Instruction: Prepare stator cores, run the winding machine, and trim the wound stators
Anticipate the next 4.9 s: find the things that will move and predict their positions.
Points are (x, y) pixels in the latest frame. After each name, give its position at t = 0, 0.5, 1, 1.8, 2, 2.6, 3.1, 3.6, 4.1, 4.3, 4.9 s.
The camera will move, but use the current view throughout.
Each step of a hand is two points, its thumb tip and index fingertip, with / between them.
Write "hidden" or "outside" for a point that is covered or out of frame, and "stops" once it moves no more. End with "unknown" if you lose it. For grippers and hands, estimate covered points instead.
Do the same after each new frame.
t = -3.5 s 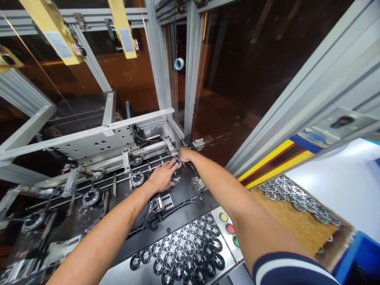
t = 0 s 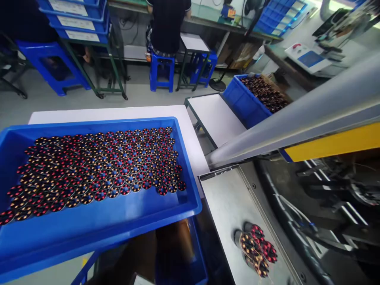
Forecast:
copper-wound stator: (245, 241) (245, 241) (245, 241) outside hidden hidden hidden hidden hidden hidden hidden

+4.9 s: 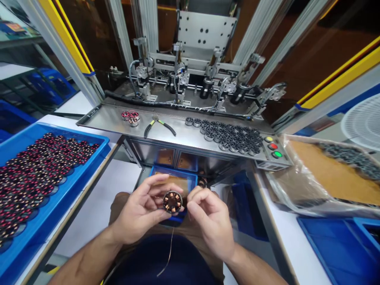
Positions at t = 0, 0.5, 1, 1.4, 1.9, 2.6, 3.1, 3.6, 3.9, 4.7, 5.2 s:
copper-wound stator: (173, 202) (172, 199) (174, 206) (175, 210) (172, 205) (173, 207) (173, 207) (180, 216) (183, 215) (182, 205) (182, 201)
left hand: (171, 212)/(169, 179) (179, 220)/(176, 187) (179, 219)/(177, 194) (179, 222)/(179, 197) (179, 219)/(176, 195) (179, 221)/(179, 196) (180, 218)/(179, 194) (187, 235)/(189, 205) (186, 235)/(190, 205) (184, 240)/(182, 183) (173, 209)/(186, 193)
right hand: (189, 201)/(192, 210) (186, 208)/(189, 215) (193, 201)/(190, 209) (193, 199)/(193, 208) (186, 214)/(187, 216) (192, 213)/(191, 217) (188, 221)/(183, 223) (190, 237)/(186, 223) (192, 230)/(192, 230) (199, 210)/(194, 214) (198, 206)/(193, 212)

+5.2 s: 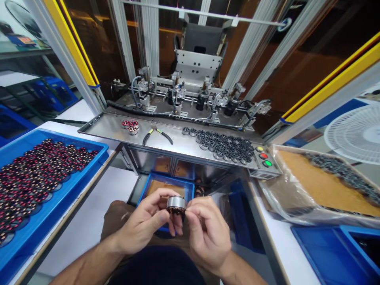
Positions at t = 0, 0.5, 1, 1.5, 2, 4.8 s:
copper-wound stator: (176, 206) (176, 216) (175, 217) (179, 221) (178, 223) hidden
left hand: (168, 213)/(180, 198) (159, 232)/(163, 206) (178, 249)/(174, 215) (178, 239)/(177, 207) (173, 237)/(181, 215) unknown
right hand: (191, 211)/(187, 217) (189, 214)/(186, 219) (190, 213)/(187, 227) (189, 209)/(186, 225) (191, 224)/(187, 227) unknown

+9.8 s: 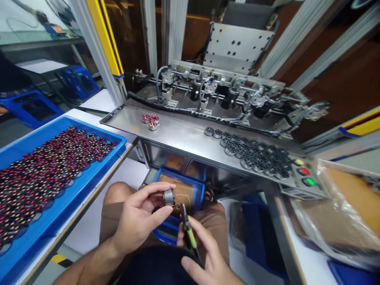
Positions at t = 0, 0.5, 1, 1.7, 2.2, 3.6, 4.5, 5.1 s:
copper-wound stator: (169, 197) (172, 201) (175, 203) (175, 208) (178, 213) (179, 210) (166, 207) (65, 179)
green and black cutting pliers: (190, 233) (189, 234) (193, 236) (193, 238) (192, 236) (201, 246) (206, 209) (183, 128)
left hand: (169, 206)/(169, 187) (174, 211)/(174, 192) (177, 213)/(177, 193) (173, 214)/(179, 205) (174, 219)/(182, 211) (169, 216)/(180, 206) (163, 215)/(169, 200) (73, 183)/(67, 164)
right hand: (185, 260)/(186, 219) (191, 256)/(187, 220) (196, 252)/(186, 221) (197, 254)/(189, 216) (194, 249)/(192, 213) outside/(190, 229) (204, 218)/(198, 194) (181, 134)/(184, 127)

